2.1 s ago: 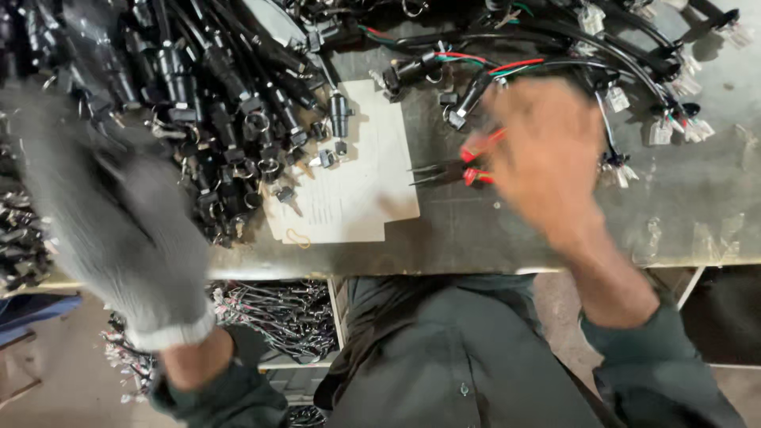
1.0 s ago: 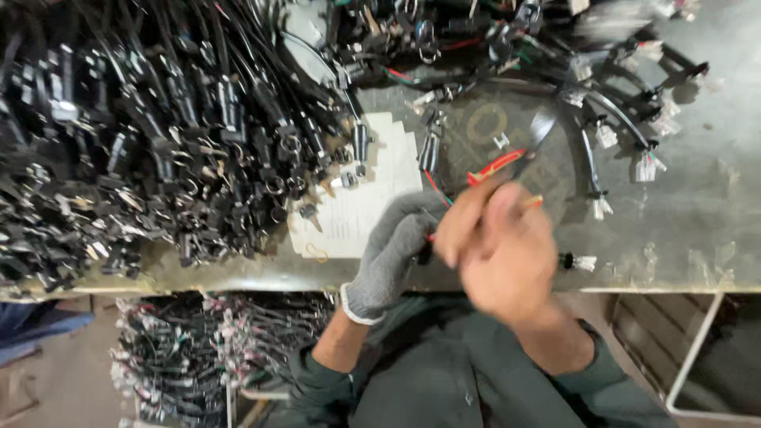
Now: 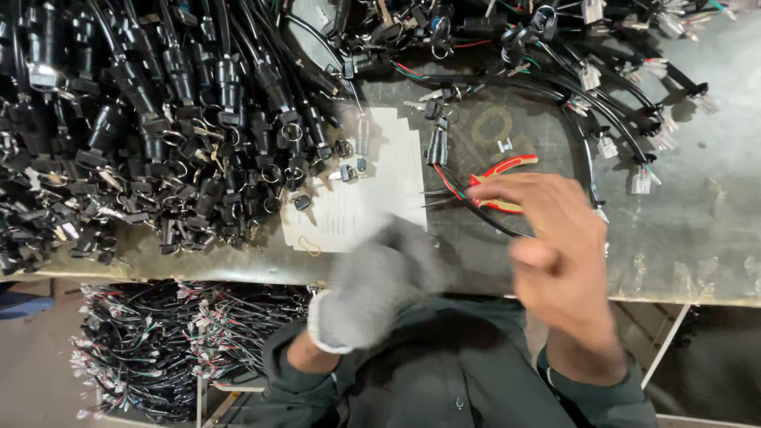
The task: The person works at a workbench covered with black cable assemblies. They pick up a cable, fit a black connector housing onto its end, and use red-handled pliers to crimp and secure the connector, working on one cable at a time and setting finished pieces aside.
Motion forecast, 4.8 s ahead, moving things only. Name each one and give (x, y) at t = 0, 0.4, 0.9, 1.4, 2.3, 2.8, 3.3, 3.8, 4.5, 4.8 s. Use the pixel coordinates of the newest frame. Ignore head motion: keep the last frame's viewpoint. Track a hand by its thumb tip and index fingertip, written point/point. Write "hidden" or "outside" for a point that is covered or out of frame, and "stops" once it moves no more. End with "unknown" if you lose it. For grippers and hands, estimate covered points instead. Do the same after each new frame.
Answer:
red and yellow pliers: (482, 188) (482, 188) (482, 188) (482, 188) (482, 188) (482, 188) (482, 188) (482, 188) (469, 228) (469, 240)
black key-switch cable: (398, 256) (543, 305) (378, 202) (354, 204) (356, 210) (391, 184) (335, 166) (374, 161) (534, 169) (494, 182)
black key-switch cable: (482, 216) (482, 216) (482, 216) (482, 216) (482, 216) (482, 216) (485, 204) (541, 63) stops
left hand: (413, 270)/(429, 259) (512, 337)/(513, 301) (429, 229)/(435, 206) (445, 249)/(422, 193) (439, 289)/(447, 259) (434, 243)/(447, 219) (389, 237)/(400, 221) (402, 251)/(416, 236) (439, 261)/(434, 203) (411, 280)/(415, 250)
right hand: (481, 269)/(475, 238) (685, 274)/(607, 251) (449, 245)/(437, 230) (464, 241)/(451, 212) (442, 270)/(425, 250) (445, 255)/(453, 219) (489, 221)/(498, 200) (471, 203)/(500, 147) (468, 244)/(467, 228) (446, 229)/(465, 219)

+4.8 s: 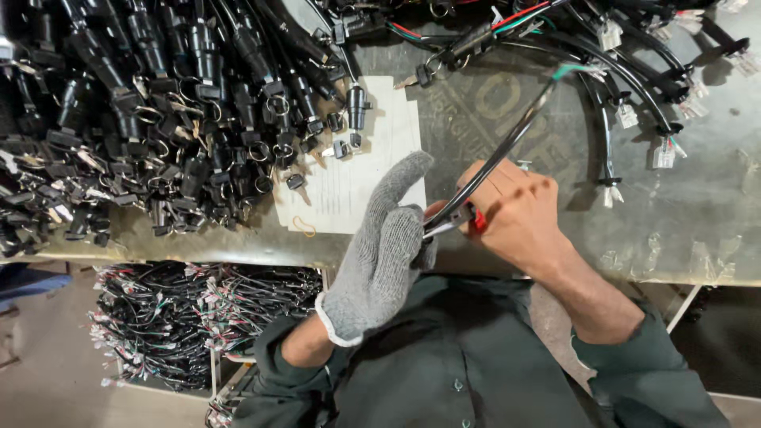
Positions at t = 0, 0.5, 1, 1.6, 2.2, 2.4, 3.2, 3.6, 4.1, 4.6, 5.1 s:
red and yellow pliers: (471, 218) (475, 228) (486, 232) (490, 241) (497, 160) stops
black key-switch cable: (499, 155) (492, 125) (535, 140) (557, 176) (134, 25) hidden hidden hidden hidden hidden hidden
black key-switch cable: (553, 5) (553, 5) (553, 5) (553, 5) (553, 5) outside (450, 238) (422, 247) (543, 326) (384, 128) (315, 197)
left hand: (411, 260)/(414, 229) (444, 256)/(430, 187) (440, 242)/(442, 193) (458, 292)/(473, 219) (196, 124)/(92, 76) (335, 162)/(294, 88) (429, 217)/(437, 221) (299, 196)/(344, 219) (497, 327)/(514, 308) (406, 184)/(425, 157) (430, 231)/(398, 167)
right hand: (447, 206)/(467, 195) (453, 228)/(459, 204) (460, 238)/(481, 218) (427, 231)/(461, 222) (487, 118)/(508, 66) (518, 48)/(523, 26) (416, 260)/(414, 274) (410, 251)/(428, 240) (692, 254)/(588, 315) (442, 200)/(435, 179) (455, 214)/(447, 183)

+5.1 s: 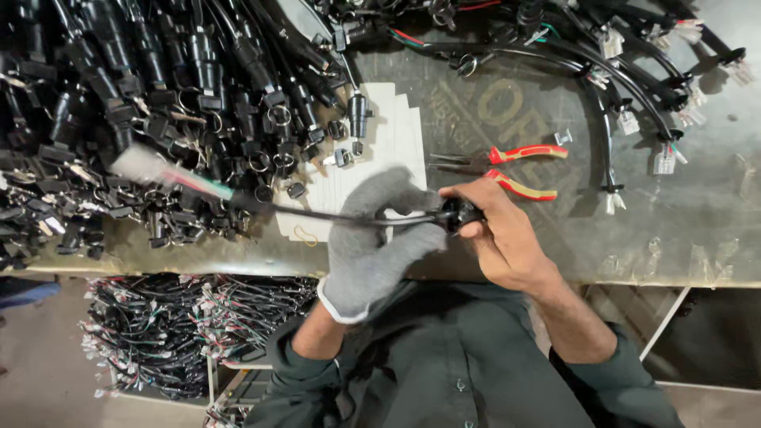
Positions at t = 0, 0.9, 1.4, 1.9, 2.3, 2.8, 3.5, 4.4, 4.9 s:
red and yellow pliers: (499, 166) (499, 166) (499, 166) (499, 166) (531, 177) (479, 219) (481, 230) (486, 240) (475, 210)
black key-switch cable: (327, 216) (367, 183) (285, 266) (367, 88) (463, 117) (526, 157) (487, 133) (544, 161) (515, 125)
left hand: (435, 240)/(402, 177) (463, 250)/(462, 205) (451, 274)/(460, 254) (394, 198)/(403, 166) (424, 226)/(439, 197) (421, 242)/(419, 185) (441, 255)/(427, 196) (458, 290)/(468, 220) (430, 243)/(414, 192)
right hand: (459, 222)/(451, 191) (461, 232)/(450, 222) (455, 267)/(418, 239) (435, 234)/(474, 178) (483, 199)/(496, 180) (438, 206)/(471, 198) (469, 228)/(486, 218) (434, 233)/(458, 219) (458, 205)/(476, 185)

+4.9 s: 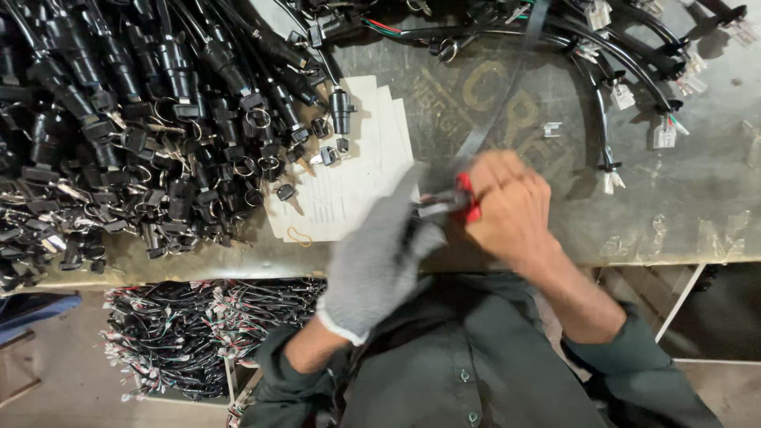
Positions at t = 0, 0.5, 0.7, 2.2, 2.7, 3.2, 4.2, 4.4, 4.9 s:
red and yellow pliers: (464, 199) (477, 147) stops
black key-switch cable: (499, 107) hidden hidden (108, 47) stops
black key-switch cable: hidden (500, 24) (457, 145) (474, 244) (526, 228) (341, 210) (354, 182) (340, 171) (386, 168)
left hand: (422, 235)/(400, 184) (312, 171)/(259, 113) (409, 193)/(373, 117) (468, 285)/(477, 280) (455, 239)/(458, 219) (430, 221)/(418, 191) (450, 245)/(456, 182) (438, 234)/(446, 191) (441, 244)/(447, 230)
right hand: (451, 194)/(467, 172) (463, 50)/(459, 37) (494, 126)/(478, 126) (512, 250)/(472, 246) (709, 158)/(646, 178) (454, 219)/(452, 183) (451, 231)/(447, 233) (442, 224)/(447, 225) (441, 248)/(428, 217)

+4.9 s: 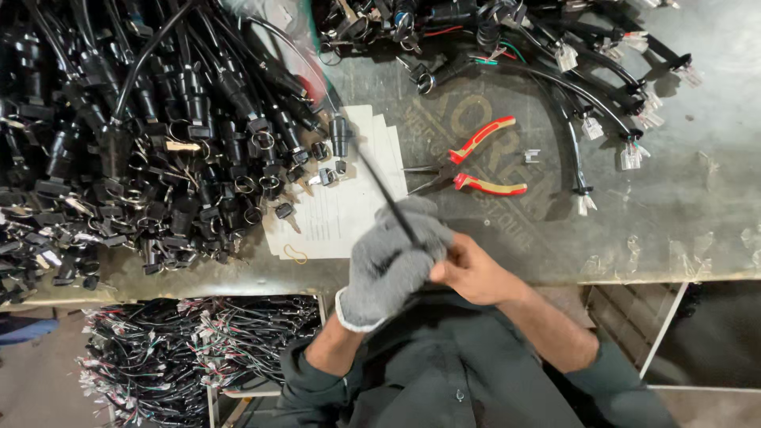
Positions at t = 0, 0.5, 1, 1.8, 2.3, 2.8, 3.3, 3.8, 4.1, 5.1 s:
red and yellow pliers: (465, 169) (464, 173) (456, 226) (461, 228) (454, 240) (453, 237) (476, 176) stops
black key-switch cable: (380, 190) (378, 154) (503, 142) (487, 149) (485, 151) (519, 160) (115, 89) hidden hidden hidden
black key-switch cable: (559, 78) (559, 78) (559, 78) (559, 78) (559, 78) (559, 78) (552, 81) (524, 154) (508, 146) (533, 363)
left hand: (432, 260)/(438, 248) (380, 212)/(394, 191) (402, 254)/(401, 206) (434, 256)/(407, 199) (422, 260)/(407, 196) (439, 278)/(426, 202) (165, 167)/(75, 131) (451, 244)/(445, 191) (411, 245)/(426, 230) (520, 370)/(535, 332)
right hand: (432, 267)/(419, 238) (447, 204)/(463, 156) (448, 233)/(452, 213) (455, 235)/(464, 222) (436, 248)/(456, 228) (438, 253)/(444, 229) (472, 132)/(492, 91) (492, 193)/(485, 195) (480, 197)/(452, 193) (678, 327)/(616, 358)

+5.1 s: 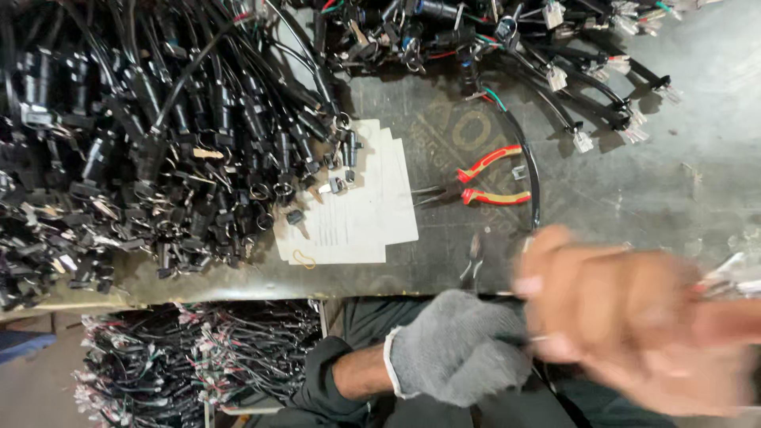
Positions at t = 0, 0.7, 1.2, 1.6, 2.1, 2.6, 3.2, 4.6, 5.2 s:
red and yellow pliers: (471, 185) (471, 185) (471, 185) (471, 185) (471, 185) (471, 185) (548, 157) (461, 239) (451, 251)
black key-switch cable: (529, 341) (326, 227) (316, 236) (348, 204) (370, 258) (351, 154) (417, 154) (451, 164) (501, 166)
left hand: (520, 367)/(533, 329) (415, 248)/(413, 222) (435, 269)/(399, 205) (436, 248)/(407, 199) (436, 297)/(446, 274) (414, 237)/(424, 205) (408, 248)/(425, 221) (444, 276)/(407, 218) (424, 259)/(414, 206)
right hand: (653, 301)/(604, 339) (432, 259)/(425, 242) (454, 255)/(439, 229) (450, 254)/(447, 247) (443, 289)/(419, 270) (427, 230)/(437, 205) (531, 180)/(522, 162) (457, 251)/(462, 231) (440, 264)/(456, 240)

